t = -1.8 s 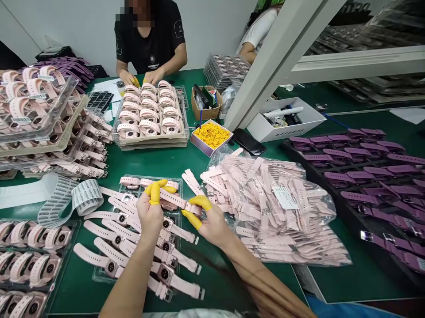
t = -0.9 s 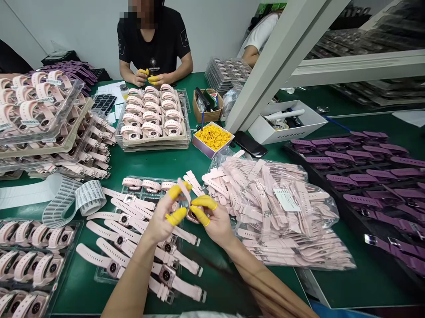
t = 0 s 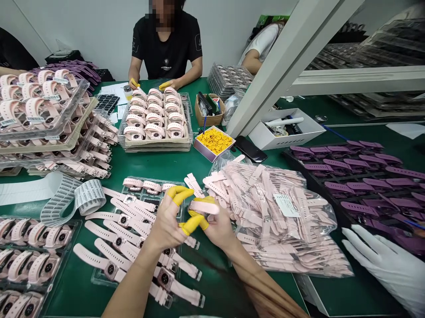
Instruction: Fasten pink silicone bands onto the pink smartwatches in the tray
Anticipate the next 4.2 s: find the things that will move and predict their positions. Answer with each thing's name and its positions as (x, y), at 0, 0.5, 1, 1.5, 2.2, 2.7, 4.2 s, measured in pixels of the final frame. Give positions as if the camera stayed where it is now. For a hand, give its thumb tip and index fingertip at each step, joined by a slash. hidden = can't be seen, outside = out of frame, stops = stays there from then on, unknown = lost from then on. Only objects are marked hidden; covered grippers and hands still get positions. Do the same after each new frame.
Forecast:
pink smartwatch with band: (201, 208) (184, 207) (200, 207) (192, 207) (197, 211) (202, 210) (201, 213)
left hand: (197, 214)/(196, 196) (182, 201)/(181, 199) (197, 218)/(200, 196) (180, 203)/(182, 189) (189, 205)/(183, 211) (190, 205)/(185, 214) (191, 208)/(185, 201)
right hand: (194, 213)/(194, 205) (190, 216)/(186, 212) (202, 210)/(201, 199) (195, 215)/(191, 204) stops

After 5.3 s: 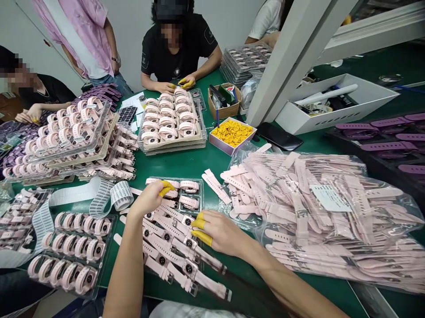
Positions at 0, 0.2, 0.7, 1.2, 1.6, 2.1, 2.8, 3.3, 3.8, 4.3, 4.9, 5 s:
pink smartwatch with band: (153, 197) (153, 197) (153, 197) (153, 197) (153, 203) (157, 207) (166, 202) (198, 196) (218, 201) (223, 200) (221, 198) (222, 197)
left hand: (170, 191)/(174, 191) (169, 196)/(173, 198) (171, 192)/(174, 193) (137, 198)/(142, 197) (137, 196)/(143, 195) (123, 199)/(132, 197) (138, 200)/(139, 204) (160, 181)/(160, 182) (208, 202)/(217, 190) (204, 200)/(215, 189) (213, 204)/(220, 198) (218, 208)/(223, 195)
right hand: (194, 231)/(194, 232) (194, 231)/(194, 232) (195, 230)/(194, 229) (193, 225)/(186, 219) (165, 205)/(164, 201) (166, 204)/(167, 201) (195, 207)/(190, 208) (237, 214)/(237, 199) (224, 198)/(216, 185) (225, 193)/(221, 185) (216, 197)/(217, 188) (216, 199)/(216, 189)

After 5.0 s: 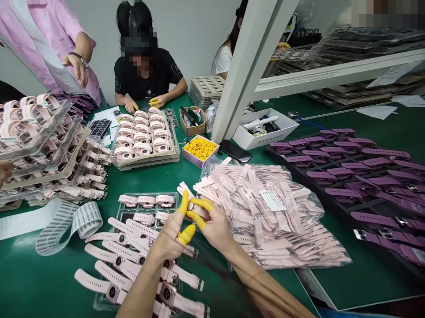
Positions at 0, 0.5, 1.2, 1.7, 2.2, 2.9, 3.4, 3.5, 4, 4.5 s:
pink smartwatch with band: (195, 209) (175, 210) (174, 212) (192, 211) (191, 212) (189, 216) (192, 215) (191, 214) (190, 218) (190, 219)
left hand: (193, 221)/(197, 208) (158, 197)/(164, 191) (158, 197)/(165, 191) (191, 220)/(194, 201) (177, 208)/(177, 192) (182, 209)/(175, 219) (188, 213)/(184, 218) (187, 210)/(183, 218) (184, 213)/(184, 218) unknown
right hand: (190, 212)/(189, 203) (185, 218)/(183, 208) (183, 226)/(180, 220) (191, 212)/(191, 211) (188, 218)/(184, 210) (190, 221)/(188, 208) (186, 222)/(184, 210) (188, 220)/(185, 208) (186, 222)/(183, 212) (194, 221)/(187, 211)

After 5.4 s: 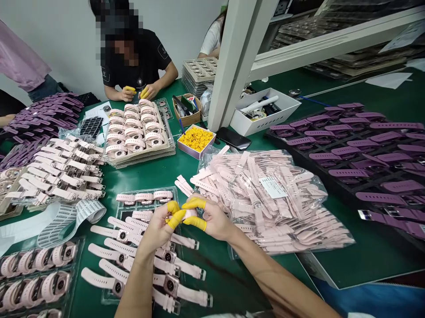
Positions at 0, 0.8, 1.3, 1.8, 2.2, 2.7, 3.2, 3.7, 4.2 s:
pink smartwatch with band: (189, 215) (188, 216) (189, 217) (155, 219) (119, 216) (123, 219) stops
pink smartwatch with band: hidden (158, 246) (158, 246) (158, 246) (163, 242) (164, 246) (173, 245) (186, 227) (187, 224)
left hand: (183, 213)/(176, 223) (182, 218)/(179, 210) (182, 221)/(178, 212) (145, 217)/(150, 210) (116, 210)/(120, 212) (120, 216)/(120, 216) (166, 227)/(176, 219) (177, 213)/(180, 197) (177, 219)/(183, 203)
right hand: (186, 222)/(183, 211) (189, 223)/(187, 210) (190, 224)/(189, 209) (178, 230)/(174, 212) (180, 246)/(179, 244) (207, 283)/(182, 240) (212, 260)/(206, 261) (202, 206)/(196, 202) (190, 212)/(188, 198)

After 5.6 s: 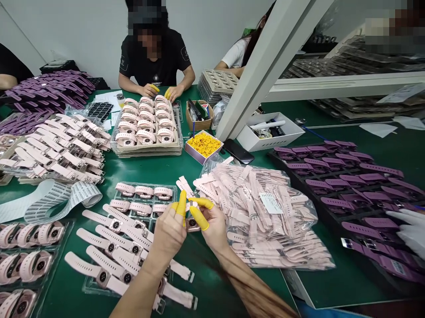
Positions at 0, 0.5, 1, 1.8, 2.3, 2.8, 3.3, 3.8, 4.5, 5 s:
pink smartwatch with band: (193, 220) (194, 221) (191, 216) (175, 217) (168, 214) (189, 213) (189, 210) (175, 211) (187, 211) (182, 211)
left hand: (179, 214)/(188, 211) (183, 214)/(188, 211) (185, 215)/(190, 198) (154, 195)/(155, 192) (156, 199)/(163, 193) (181, 216)/(182, 194) (182, 214)/(181, 197) (176, 202)/(173, 205) (183, 216)/(180, 194) (170, 208)/(169, 195)
right hand: (191, 209)/(191, 203) (194, 206)/(193, 205) (188, 212)/(186, 204) (177, 223)/(175, 215) (177, 225)/(172, 221) (194, 212)/(191, 199) (185, 214)/(185, 210) (181, 221)/(176, 216) (194, 212)/(193, 200) (182, 222)/(182, 213)

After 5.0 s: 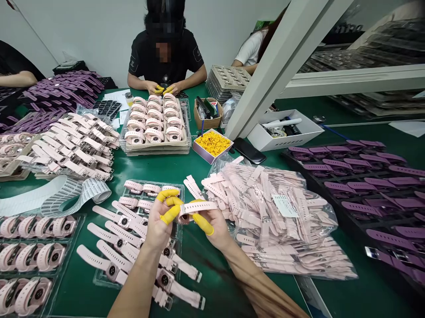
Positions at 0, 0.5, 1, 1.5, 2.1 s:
pink smartwatch with band: (191, 210) (189, 213) (195, 216) (196, 216) (196, 221)
left hand: (179, 206)/(178, 193) (180, 213)/(179, 220) (190, 214)/(185, 223) (189, 214)/(188, 222) (197, 222)/(185, 211)
right hand: (191, 221)/(190, 212) (193, 222)/(191, 210) (192, 227)/(189, 210) (193, 223)/(189, 212) (201, 225)/(192, 216)

